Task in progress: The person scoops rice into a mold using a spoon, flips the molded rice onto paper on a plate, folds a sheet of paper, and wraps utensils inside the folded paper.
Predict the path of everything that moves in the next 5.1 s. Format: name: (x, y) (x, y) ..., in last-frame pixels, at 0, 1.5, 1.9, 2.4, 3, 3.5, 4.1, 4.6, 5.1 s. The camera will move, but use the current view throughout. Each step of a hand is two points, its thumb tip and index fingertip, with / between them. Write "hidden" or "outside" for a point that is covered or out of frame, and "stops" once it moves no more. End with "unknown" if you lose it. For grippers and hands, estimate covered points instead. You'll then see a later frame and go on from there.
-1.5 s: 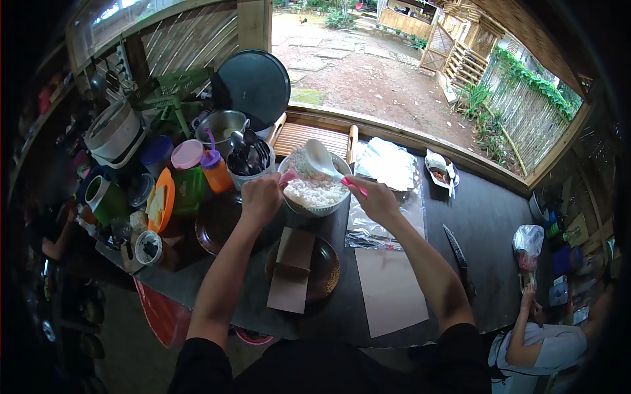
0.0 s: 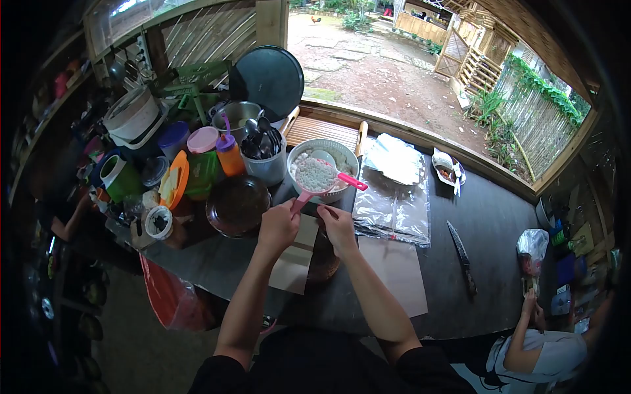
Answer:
pink rice mold with handle: (314, 179) (319, 225) (318, 225) (315, 224) (313, 222) (302, 233) (308, 220) (324, 180) (320, 168)
molded portion of white rice: (317, 173) (313, 221) (309, 223) (303, 224) hidden hidden (304, 233) stops
left hand: (298, 211)/(294, 201) (279, 250)/(283, 246) (277, 250)/(283, 246) (276, 250)/(282, 246) (275, 250)/(281, 245) (275, 250)/(281, 245) (274, 251)/(280, 245) (310, 232)/(307, 217) (325, 204)/(318, 187)
right hand: (318, 209)/(316, 207) (337, 242)/(330, 244) (334, 241)/(327, 236) (329, 240)/(326, 225) (328, 239)/(329, 221) (315, 257)/(308, 233) (325, 241)/(328, 223) (335, 204)/(337, 197) (330, 189)/(320, 191)

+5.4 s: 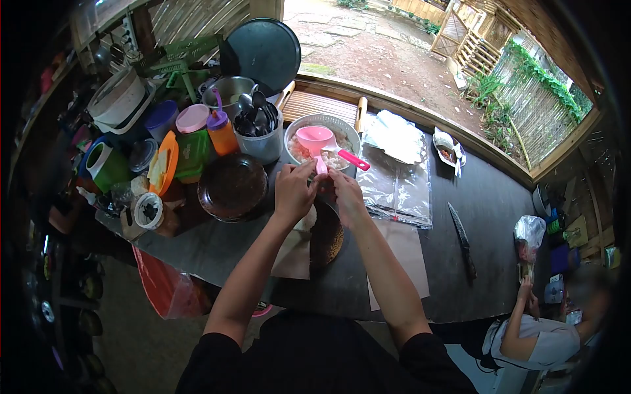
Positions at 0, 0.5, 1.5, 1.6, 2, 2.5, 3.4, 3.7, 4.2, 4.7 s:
white paper napkin: hidden hidden hidden hidden (423, 142) (416, 135) (418, 137) (423, 139) (436, 228) (434, 272)
left hand: (325, 178)/(315, 161) (327, 190)/(316, 168) (397, 254)/(396, 249) (408, 242)/(406, 237) (416, 184)/(413, 176) (405, 166)/(403, 158) (406, 153)/(405, 149) (408, 162)/(409, 158) (407, 257)/(410, 250) (391, 295)/(393, 285)
right hand: (331, 170)/(321, 169) (337, 183)/(330, 175) (433, 254)/(431, 254) (437, 245)/(436, 245) (430, 196)/(429, 194) (411, 166)/(410, 161) (419, 151)/(418, 147) (420, 165)/(420, 159) (427, 254)/(427, 250) (427, 285)/(425, 281)

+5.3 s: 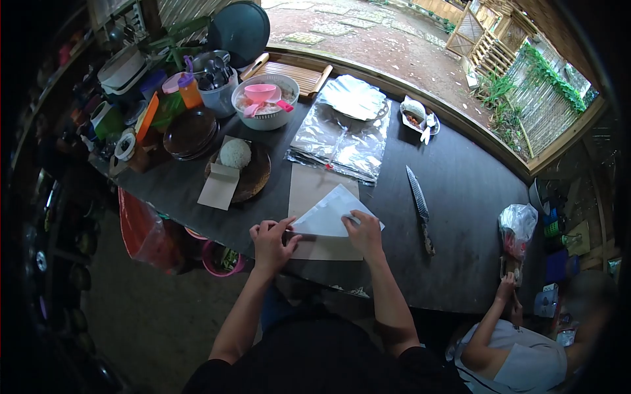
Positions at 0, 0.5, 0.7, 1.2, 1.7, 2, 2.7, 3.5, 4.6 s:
left hand: (299, 238)/(294, 219) (297, 228)/(295, 214) (297, 226)/(295, 212) (296, 225)/(295, 212) (297, 227)/(297, 215) (319, 240)/(323, 216) (326, 252)/(324, 223) (326, 250)/(329, 223) (300, 245)/(294, 217)
right hand: (343, 219)/(349, 213) (343, 213)/(349, 207) (342, 212)/(348, 204) (342, 210)/(348, 200) (340, 211)/(349, 193) (344, 218)/(348, 201) (338, 251)/(344, 226) (331, 255)/(342, 228) (352, 235)/(360, 224)

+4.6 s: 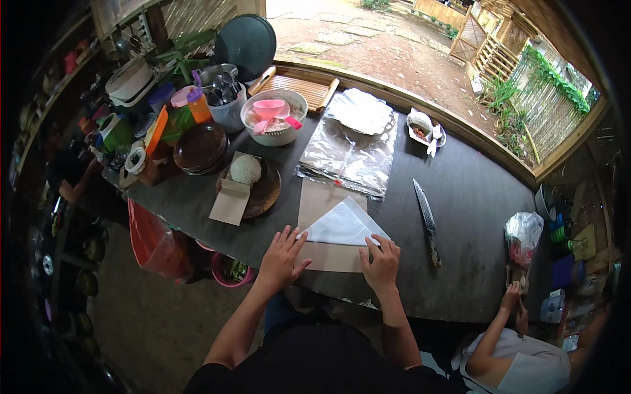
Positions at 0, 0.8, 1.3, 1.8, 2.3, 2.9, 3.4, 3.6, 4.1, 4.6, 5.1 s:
white paper napkin: (345, 225) (330, 237) (330, 237) (330, 237) (330, 237) (330, 237) (330, 237) (330, 237) (330, 237) (354, 223) (354, 223)
metal spoon and fork: hidden hidden hidden (213, 81) (199, 76) (244, 121) (347, 249) (347, 259) (345, 252) stops
left hand: (311, 260)/(304, 233) (190, 119)/(188, 111) (209, 95)/(209, 94) (209, 92)/(211, 95) (200, 80)/(201, 79) (258, 105)/(258, 100) (350, 217)/(347, 210) (348, 225)/(348, 217) stops
right hand: (361, 250)/(368, 239) (241, 111)/(242, 105) (221, 95)/(221, 90) (222, 93)/(226, 94) (228, 74)/(228, 66) (280, 105)/(273, 93) (357, 219)/(356, 212) (355, 226)/(353, 220) (361, 228)/(363, 222) (373, 239)/(382, 233) (374, 234)/(381, 230)

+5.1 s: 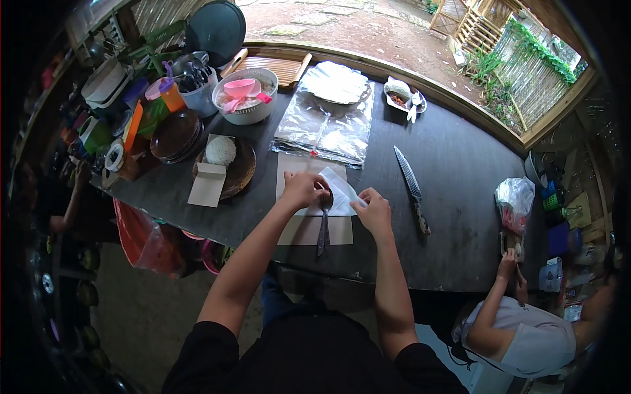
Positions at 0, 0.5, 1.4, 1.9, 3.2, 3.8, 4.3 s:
white paper napkin: (335, 194) (331, 193) (318, 194) (318, 196) (323, 194) (324, 190) (318, 191)
metal spoon and fork: (324, 221) (325, 221) (323, 223) (327, 222) (334, 218) stops
left hand: (327, 196)/(326, 191) (329, 187)/(323, 182) (311, 199)/(303, 188) (310, 205)/(304, 197) (318, 218)/(317, 214) (319, 214)/(314, 212) (324, 219)/(320, 211)
right hand: (355, 203)/(362, 198) (341, 194)/(350, 185) (319, 223)/(330, 216) (333, 217)/(338, 219) (339, 216)/(337, 213) (336, 211)/(339, 211) (331, 217)/(334, 214)

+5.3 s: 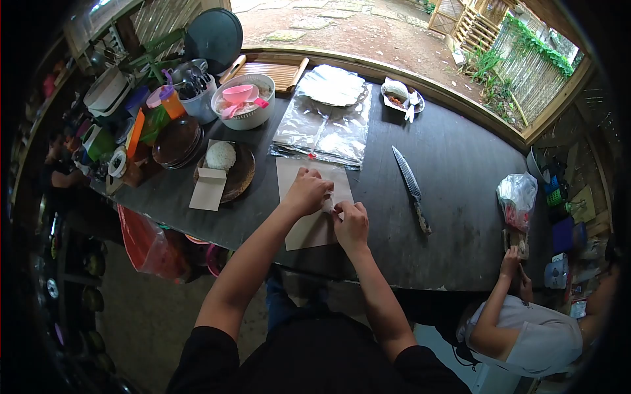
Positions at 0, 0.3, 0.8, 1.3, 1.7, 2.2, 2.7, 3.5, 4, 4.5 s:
white paper napkin: (325, 201) (326, 200) (326, 203) (326, 202) (326, 199) (324, 195) (324, 174) (274, 145) (252, 138) (245, 146)
metal spoon and fork: (336, 215) (335, 215) (334, 213) (335, 215) (333, 209) (338, 205) (342, 209) (278, 191) (246, 182) (232, 181)
left hand: (325, 198)/(327, 192) (325, 200)/(328, 190) (326, 207)/(330, 204) (321, 202)/(319, 193) (321, 203)/(319, 196) (327, 203)/(317, 194) (321, 190)/(312, 154) (275, 148)/(277, 151) (246, 145)/(243, 143) (235, 150)/(239, 143)
right hand: (335, 212)/(336, 210) (333, 214)/(333, 209) (334, 214)/(333, 209) (333, 215)/(333, 210) (329, 205)/(330, 198) (338, 205)/(338, 198) (339, 195)/(338, 190) (287, 159)/(290, 154) (257, 152)/(259, 152) (244, 154)/(244, 154)

